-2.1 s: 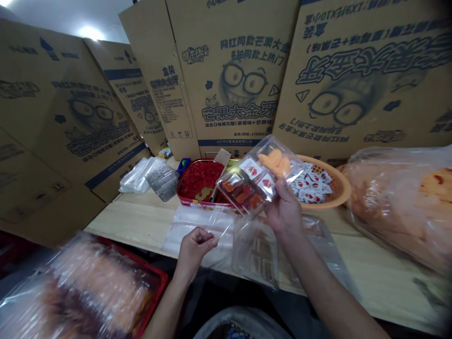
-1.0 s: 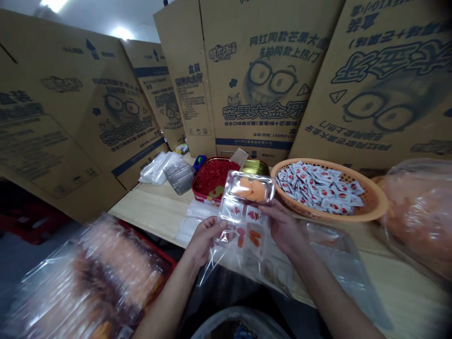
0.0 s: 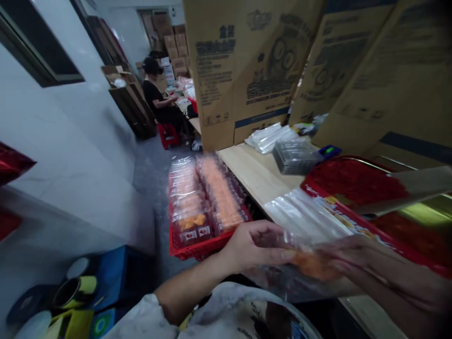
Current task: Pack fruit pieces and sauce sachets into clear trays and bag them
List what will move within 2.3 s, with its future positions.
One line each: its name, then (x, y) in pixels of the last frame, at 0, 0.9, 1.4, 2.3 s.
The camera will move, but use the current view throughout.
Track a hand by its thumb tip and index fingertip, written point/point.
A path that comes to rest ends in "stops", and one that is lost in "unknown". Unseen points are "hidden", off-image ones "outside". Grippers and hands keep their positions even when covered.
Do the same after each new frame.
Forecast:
clear lidded tray of fruit and sachets: (300, 271) (185, 221) (187, 228) (194, 226)
clear plastic bag: (295, 273) (185, 222) (187, 229) (194, 226)
left hand: (293, 256)/(291, 237) (180, 221)/(179, 222) (190, 236)/(181, 221) (201, 254)/(203, 245)

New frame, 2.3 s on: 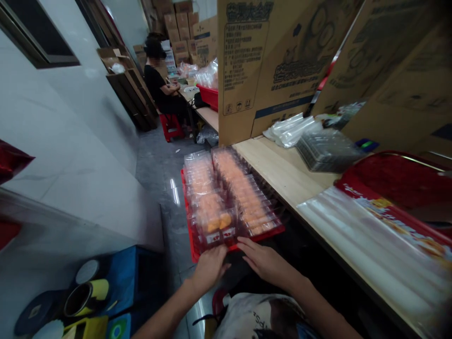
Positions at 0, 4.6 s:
clear lidded tray of fruit and sachets: (218, 229) (225, 234)
clear plastic bag: (218, 229) (225, 234)
left hand: (230, 262)/(229, 251) (212, 211)/(219, 212)
right hand: (248, 257)/(238, 252) (257, 246)/(242, 241)

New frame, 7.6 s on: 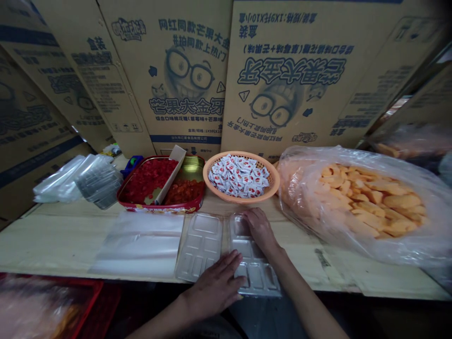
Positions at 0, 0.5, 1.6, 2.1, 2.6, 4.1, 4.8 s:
clear compartment tray: (253, 254) (245, 254) (250, 256) (249, 254) (246, 255) (184, 245) (180, 242)
orange mango slice: hidden hidden (247, 219) (245, 220) (234, 217) (171, 214) (163, 213)
orange mango slice: hidden hidden hidden hidden (337, 168) (183, 212) (174, 208)
left hand: (240, 299)/(245, 279) (244, 252)/(237, 236) (255, 255)/(247, 225) (244, 250)/(235, 223) (229, 248)/(227, 221) (167, 241)/(169, 218) (165, 248)/(163, 216)
right hand: (246, 217)/(240, 215) (254, 214)/(250, 205) (253, 232)/(245, 229) (345, 179)/(340, 172) (334, 171)/(337, 166) (235, 183)/(234, 184) (166, 223)/(171, 226)

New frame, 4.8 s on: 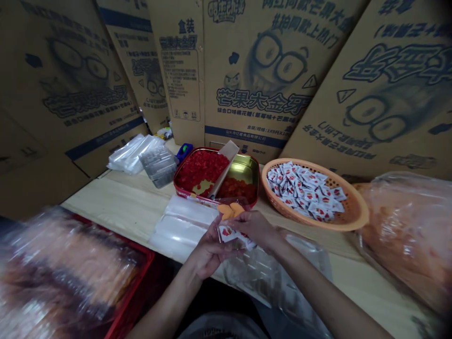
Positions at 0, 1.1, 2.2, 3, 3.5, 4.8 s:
clear compartment tray: (239, 247) (195, 233) (184, 224) (176, 223) (177, 221) (172, 225)
orange mango slice: (225, 211) (176, 211) (163, 205) (155, 204) stops
orange mango slice: (237, 209) (189, 207) (174, 200) (167, 200) stops
white and red sauce sachet: (227, 233) (178, 232) (168, 221) (162, 221) stops
white and red sauce sachet: (246, 239) (197, 224) (184, 213) (178, 212) stops
small orange-red fruit piece: hidden hidden (197, 234) (192, 230) (192, 227) (183, 235)
left hand: (230, 251)/(223, 214) (177, 248)/(174, 215) (168, 236)/(163, 207) (162, 234)/(157, 208) stops
right hand: (229, 223)/(232, 227) (230, 200)/(229, 200) (198, 219)/(196, 219) (231, 204)/(231, 202) (224, 191)/(230, 190) (174, 231)/(170, 231)

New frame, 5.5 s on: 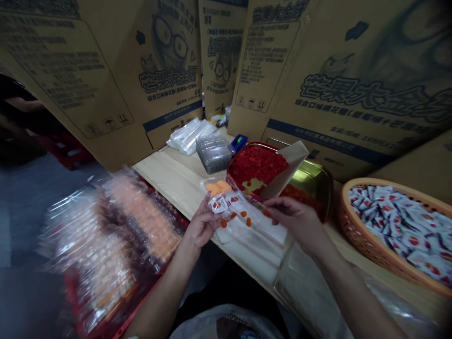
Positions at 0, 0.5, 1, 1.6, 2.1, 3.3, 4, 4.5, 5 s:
clear compartment tray: (230, 209) (228, 209) (219, 202) (221, 208) (225, 214) (233, 231) (234, 235) (237, 240) (261, 269)
clear tray lid: (304, 284) (304, 284) (304, 284) (304, 284) (304, 284) (304, 284) (309, 288) (316, 287) (270, 284)
orange mango slice: (213, 188) (211, 188) (202, 184) (204, 187) (209, 191) (222, 204) (223, 210) (225, 211) (247, 225)
orange mango slice: (225, 186) (223, 185) (212, 181) (215, 184) (221, 188) (236, 204) (236, 209) (238, 212) (258, 230)
white and red sauce sachet: (218, 204) (216, 204) (207, 199) (210, 202) (214, 208) (222, 222) (222, 229) (224, 231) (245, 247)
white and red sauce sachet: (234, 200) (233, 199) (222, 194) (226, 197) (231, 203) (242, 221) (244, 226) (246, 231) (268, 252)
small orange-red fruit piece: (249, 222) (247, 221) (236, 213) (240, 217) (244, 226) (254, 251) (255, 258) (256, 263) (280, 295)
small orange-red fruit piece: (244, 214) (242, 213) (231, 206) (235, 210) (240, 217) (250, 239) (251, 247) (253, 250) (277, 279)
small orange-red fruit piece: (224, 223) (223, 222) (213, 216) (216, 220) (219, 227) (225, 245) (226, 252) (227, 255) (236, 269)
small orange-red fruit piece: (226, 237) (226, 231) (216, 224) (220, 227) (223, 235) (227, 257) (228, 264) (229, 266) (237, 282)
small red fruit piece: hidden hidden hidden hidden hidden (241, 252) (242, 259) (244, 262) (253, 281)
left hand: (221, 218)/(213, 192) (219, 217)/(212, 190) (209, 214)/(201, 189) (212, 214)/(206, 190) (216, 220)/(209, 193) (221, 235)/(218, 205) (222, 243)/(217, 210) (224, 245)/(220, 212) (235, 233)/(244, 226)
right hand: (265, 209)/(264, 204) (249, 208)/(243, 207) (252, 190)/(246, 190) (258, 185)/(252, 185) (249, 189)/(253, 190) (311, 246)/(310, 238) (299, 238)/(301, 232) (316, 238)/(315, 242) (257, 210)/(258, 216)

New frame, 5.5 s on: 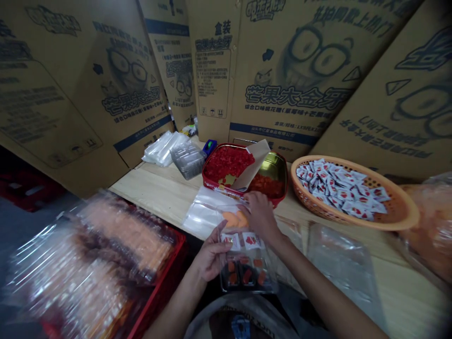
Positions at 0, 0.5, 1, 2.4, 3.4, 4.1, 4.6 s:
clear compartment tray: (244, 250) (286, 244) (300, 250) (324, 181) (342, 188) (327, 188) (302, 201)
clear tray lid: (244, 250) (287, 244) (301, 251) (339, 183) (356, 189) (339, 190) (312, 203)
clear plastic bag: (205, 213) (224, 223) (230, 221) (258, 236) (273, 241) (272, 243) (264, 243)
orange mango slice: (230, 219) (281, 209) (303, 214) (359, 163) (384, 173) (364, 173) (322, 177)
orange mango slice: (242, 219) (297, 216) (319, 223) (374, 179) (396, 190) (379, 190) (340, 189)
white and red sauce sachet: (230, 242) (274, 229) (293, 233) (319, 166) (334, 175) (321, 177) (292, 194)
white and red sauce sachet: (251, 241) (300, 241) (317, 251) (337, 193) (350, 200) (338, 203) (319, 214)
small orange-red fruit piece: (261, 279) (299, 276) (310, 288) hidden hidden hidden hidden
small orange-red fruit piece: (258, 264) (300, 263) (313, 275) hidden hidden hidden hidden
small orange-red fruit piece: (232, 266) (268, 251) (281, 254) hidden hidden hidden hidden
small orange-red fruit piece: (233, 280) (267, 261) (276, 264) hidden hidden hidden hidden
small red fruit piece: (247, 277) (283, 268) (293, 275) hidden hidden hidden hidden
left hand: (232, 246)/(227, 221) (236, 219)/(237, 211) (230, 206)/(232, 205) (253, 239)/(245, 237) (253, 243)/(244, 242) (257, 243)/(247, 243) (250, 236)/(244, 232)
right hand: (238, 206)/(242, 199) (297, 228)/(293, 224) (314, 239)/(312, 233) (366, 186)/(358, 179) (382, 196)/(379, 195) (363, 199)/(365, 193) (335, 204)/(338, 199)

